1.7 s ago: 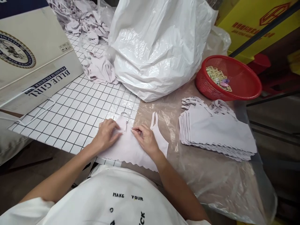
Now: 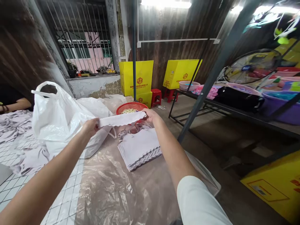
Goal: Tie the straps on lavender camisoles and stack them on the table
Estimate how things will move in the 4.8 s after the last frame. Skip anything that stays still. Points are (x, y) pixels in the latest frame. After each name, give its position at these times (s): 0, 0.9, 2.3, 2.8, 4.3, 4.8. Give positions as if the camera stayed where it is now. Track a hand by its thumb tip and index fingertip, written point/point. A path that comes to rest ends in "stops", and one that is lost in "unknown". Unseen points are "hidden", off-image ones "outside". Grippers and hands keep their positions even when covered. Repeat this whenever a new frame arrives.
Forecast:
lavender scalloped camisole: (122, 120) (141, 136) (113, 151) stops
lavender scalloped camisole: (30, 160) (30, 160) (31, 157) (69, 212) outside (63, 208)
right hand: (139, 112)/(140, 111) (157, 126)/(160, 129) unknown

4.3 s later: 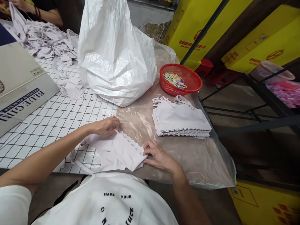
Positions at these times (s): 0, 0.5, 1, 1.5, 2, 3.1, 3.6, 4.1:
lavender scalloped camisole: (115, 152) (112, 140) (116, 124) (52, 145) (52, 162) (107, 122) (94, 128) (116, 90)
left hand: (116, 132)/(115, 131) (88, 116)/(83, 118) (87, 110)/(81, 108) (62, 96)/(56, 94) (137, 117)/(140, 117) (89, 116)/(88, 119) (79, 115)/(77, 118) (67, 59)/(67, 56)
right hand: (142, 161)/(144, 160) (137, 138)/(140, 140) (144, 123)/(149, 121) (155, 112)/(163, 114) (91, 167)/(93, 167) (140, 125)/(143, 127) (141, 124)/(147, 127) (163, 80)/(170, 82)

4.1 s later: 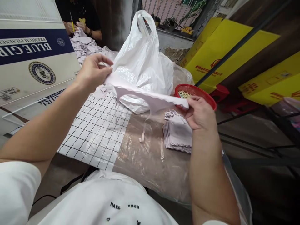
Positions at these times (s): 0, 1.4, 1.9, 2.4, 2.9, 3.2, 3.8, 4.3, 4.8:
lavender scalloped camisole: (146, 97) (125, 149) (123, 150) (126, 148) (122, 149) (123, 147) (122, 147) (122, 148) (121, 149)
left hand: (113, 69)/(112, 67) (120, 139)/(123, 131) (120, 140)/(124, 130) (120, 140)/(123, 131) (119, 138)/(123, 131) (119, 138)/(123, 132) (117, 137)/(119, 132) (115, 135)/(113, 138) (114, 137)/(114, 137)
right hand: (183, 97)/(189, 100) (118, 140)/(114, 142) (114, 117)/(113, 117) (138, 112)/(135, 122) (119, 131)/(124, 133) (130, 139)/(131, 146) (122, 130)/(121, 131) (119, 134)/(120, 137) (119, 137)/(121, 138)

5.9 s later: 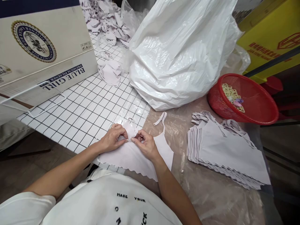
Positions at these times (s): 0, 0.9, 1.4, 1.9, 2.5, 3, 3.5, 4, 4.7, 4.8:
left hand: (126, 139)/(126, 139) (127, 139)/(124, 140) (127, 138)/(124, 140) (129, 139)/(127, 139) (129, 133)/(128, 135) (126, 139)/(126, 136) stops
right hand: (132, 138)/(134, 138) (132, 141)/(135, 142) (133, 137)/(132, 136) (133, 136)/(136, 139) (135, 132)/(134, 124) (132, 135)/(132, 137) (129, 136)/(129, 139) stops

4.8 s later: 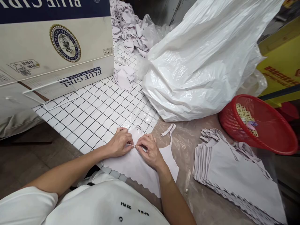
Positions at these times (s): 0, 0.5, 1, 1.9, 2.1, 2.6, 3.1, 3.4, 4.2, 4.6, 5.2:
lavender scalloped camisole: (137, 166) (137, 166) (137, 166) (136, 162) (136, 161) (137, 160) (137, 158) (143, 162) (140, 165) (141, 165) (147, 169)
left hand: (132, 145)/(131, 147) (132, 145)/(131, 147) (134, 145)/(133, 146) (131, 143)/(129, 144) (128, 134)/(133, 133) (140, 123)/(142, 124) (142, 116)/(141, 114) (132, 150)/(142, 138) (168, 166)/(175, 158) stops
right hand: (136, 145)/(136, 148) (136, 144)/(136, 148) (136, 141)/(138, 147) (144, 156)/(142, 146) (141, 177)/(139, 162) (138, 180)/(138, 163) (138, 181)/(138, 163) (148, 187)/(150, 168) (174, 142)/(173, 143) (173, 132)/(172, 133) (190, 164)/(186, 165)

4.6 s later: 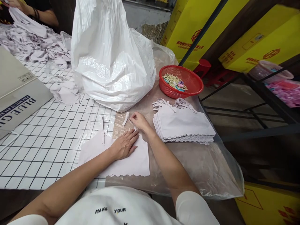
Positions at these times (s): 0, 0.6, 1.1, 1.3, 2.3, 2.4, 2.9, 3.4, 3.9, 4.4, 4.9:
left hand: (136, 146)/(139, 136) (136, 146)/(139, 136) (136, 146)/(139, 135) (135, 146)/(139, 135) (136, 146)/(138, 135) (136, 146)/(138, 135) (128, 148)/(128, 146) (128, 147)/(129, 145) (125, 147)/(127, 149) (127, 147)/(126, 150) (128, 147)/(127, 150)
right hand: (131, 117)/(130, 118) (132, 133)/(134, 135) (139, 134)/(141, 138) (136, 134)/(139, 136) (170, 180)/(166, 183) (171, 170)/(164, 173) (134, 138)/(134, 137) (132, 147)/(134, 148) (134, 141)/(133, 142) (128, 145)/(129, 148) (128, 146)/(130, 148)

